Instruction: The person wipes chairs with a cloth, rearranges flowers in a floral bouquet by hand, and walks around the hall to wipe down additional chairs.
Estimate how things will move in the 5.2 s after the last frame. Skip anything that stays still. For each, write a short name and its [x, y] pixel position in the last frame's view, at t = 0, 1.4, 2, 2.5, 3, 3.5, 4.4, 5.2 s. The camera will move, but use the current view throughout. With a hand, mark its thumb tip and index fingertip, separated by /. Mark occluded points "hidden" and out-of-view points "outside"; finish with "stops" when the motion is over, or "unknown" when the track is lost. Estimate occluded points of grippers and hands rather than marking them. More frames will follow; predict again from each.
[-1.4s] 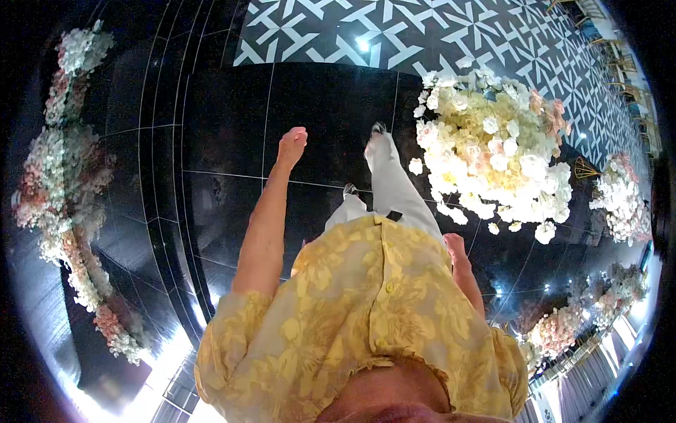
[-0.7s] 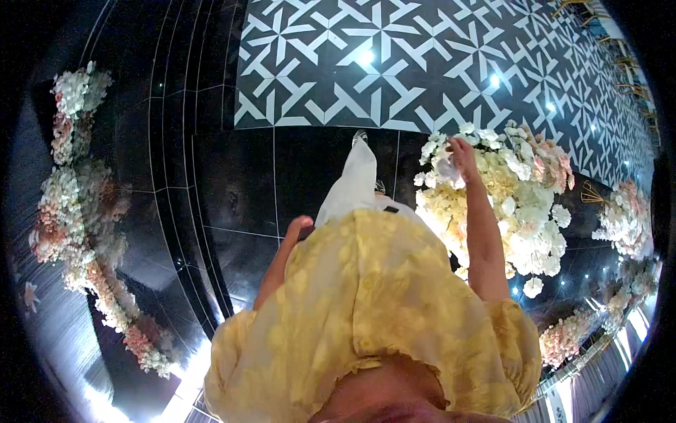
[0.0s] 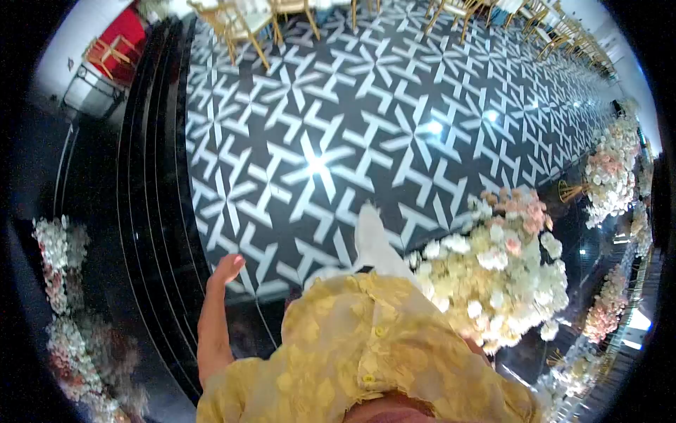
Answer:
small grey cloth: hidden hidden [488, 36] [507, 37] [521, 39] [515, 7] outside outside
gold chair with white seat: [450, 13] [450, 13] [450, 13] outside outside stops
left hand: [243, 263]/[241, 261] [409, 38]/[405, 41] [441, 8]/[440, 9] outside outside outside outside outside
right hand: [449, 327]/[448, 330] [470, 110]/[471, 113] [489, 35]/[489, 35] [501, 64]/[501, 69] [522, 37]/[522, 39] [515, 5]/[516, 6] outside outside

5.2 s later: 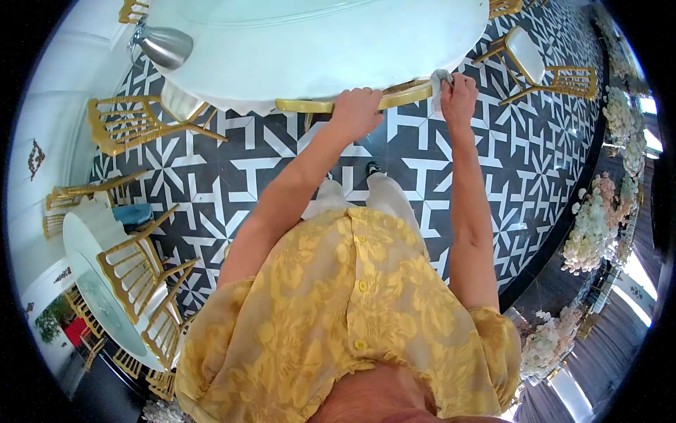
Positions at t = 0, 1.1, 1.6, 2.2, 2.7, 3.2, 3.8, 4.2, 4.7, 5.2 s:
small grey cloth: [439, 85] [420, 172] [404, 167] [377, 166] [380, 160] [380, 185] [348, 186] [326, 172] [312, 147] [300, 156]
gold chair with white seat: [354, 105] [352, 171] [350, 176] [347, 183] [349, 186] [345, 187] [340, 184] [342, 186] [343, 182] [350, 182]
left hand: [379, 118]/[376, 102] [296, 187]/[278, 176] [302, 185]/[289, 181] [298, 187]/[290, 186] [296, 186]/[289, 186] [293, 186]/[289, 186] [293, 183]/[276, 178] [284, 180]/[262, 195] [282, 185]/[267, 193] [286, 185]/[270, 189]
right hand: [446, 80]/[453, 78] [427, 170]/[421, 169] [409, 165]/[405, 165] [376, 161]/[368, 161] [371, 153]/[363, 152] [377, 176]/[366, 184] [351, 179]/[343, 186] [326, 165]/[319, 167] [313, 144]/[305, 140] [298, 145]/[291, 144]

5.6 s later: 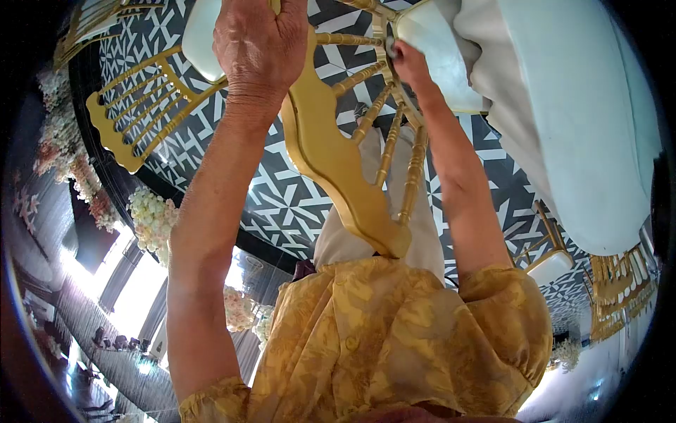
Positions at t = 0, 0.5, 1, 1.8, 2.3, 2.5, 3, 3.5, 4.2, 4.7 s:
small grey cloth: [392, 49] [389, 23] [425, 78] [469, 121] [429, 142] [419, 134] [325, 167] [409, 109] [288, 68] [363, 23]
gold chair with white seat: [372, 90] [382, 88] [370, 88] [378, 64] [381, 92] [376, 96] [286, 139] [242, 157] [204, 170] [217, 188]
left hand: outside outside outside outside outside [294, 9]/[264, 0] [185, 118]/[173, 111] [173, 164]/[151, 161] [170, 166]/[149, 166] [174, 171]/[156, 169]
right hand: [395, 56]/[394, 48] [387, 27]/[391, 17] [431, 83]/[428, 76] [473, 119]/[471, 113] [434, 157]/[437, 142] [423, 148]/[426, 134] [328, 175]/[328, 167] [409, 105]/[414, 103] [294, 70]/[287, 66] [352, 24]/[350, 13]

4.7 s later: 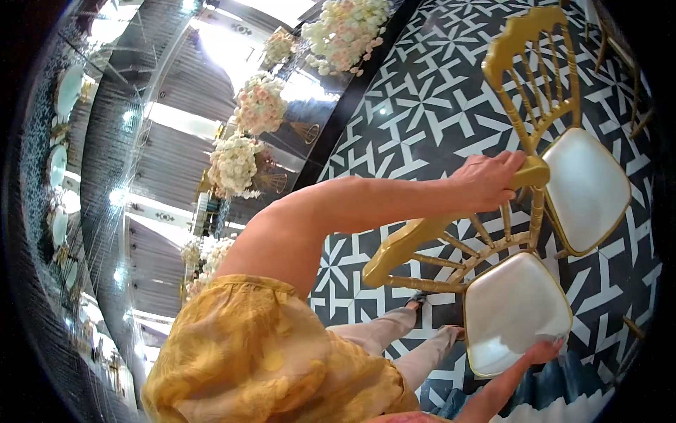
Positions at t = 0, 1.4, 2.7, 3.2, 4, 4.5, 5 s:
small grey cloth: [551, 342] [504, 266] [543, 354] [455, 383] [446, 210] [420, 117] [378, 74]
gold chair with white seat: [481, 270] [506, 271] [500, 271] [476, 269] [462, 255] [462, 255] hidden
left hand: [510, 197]/[517, 162] [517, 199]/[522, 164] [518, 198]/[524, 166] [509, 191]/[518, 164] [344, 174]/[349, 174] [312, 173]/[313, 176] [320, 137]/[322, 141]
right hand: [554, 334]/[562, 331] [496, 268]/[499, 266] [537, 356]/[546, 355] [464, 376]/[470, 380] [402, 260]/[405, 260] [422, 106]/[421, 107] [377, 68]/[379, 70]

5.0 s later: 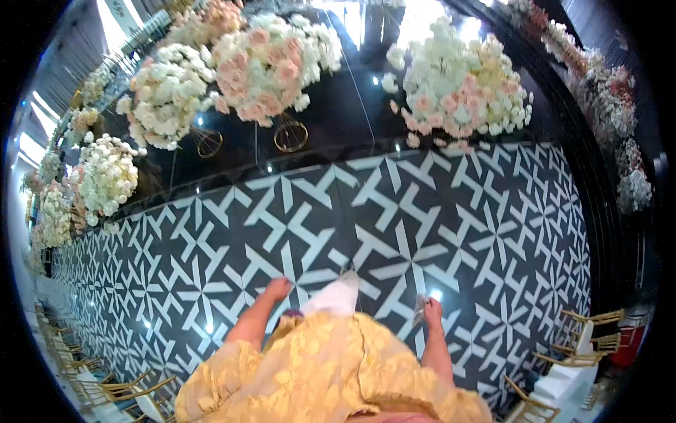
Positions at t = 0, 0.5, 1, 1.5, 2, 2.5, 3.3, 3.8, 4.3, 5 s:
small grey cloth: [420, 309] [425, 173] [412, 72] [430, 46] [417, 19] [408, 0] outside outside outside outside
left hand: [290, 285]/[288, 284] [363, 179]/[361, 179] [360, 61]/[360, 58] [336, 41]/[336, 43] [329, 31]/[336, 38] outside/[342, 1] outside outside outside outside
right hand: [428, 304]/[426, 300] [448, 280]/[446, 281] [418, 69]/[416, 71] [434, 43]/[435, 45] [432, 54]/[433, 59] outside/[410, 1] [431, 13]/[431, 16] outside outside outside

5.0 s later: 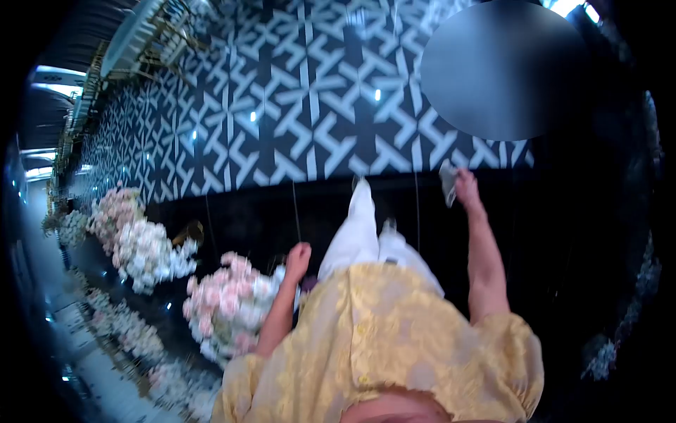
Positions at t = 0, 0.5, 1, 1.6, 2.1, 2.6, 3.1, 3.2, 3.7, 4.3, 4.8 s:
small grey cloth: [448, 182] [449, 200] [427, 72] outside outside outside outside outside outside outside outside
gold chair with white seat: hidden [173, 16] [173, 16] [173, 16] [173, 16] [173, 16] [173, 16] [173, 16] [173, 15] [171, 25] [162, 31]
left hand: [309, 246]/[308, 244] [281, 164]/[282, 166] [281, 134]/[277, 139] outside outside outside outside outside [154, 14]/[157, 19] [156, 25]/[156, 25] [141, 35]/[142, 37]
right hand: [459, 175]/[455, 168] [458, 198]/[455, 196] [461, 127]/[462, 129] outside outside outside outside outside outside outside outside

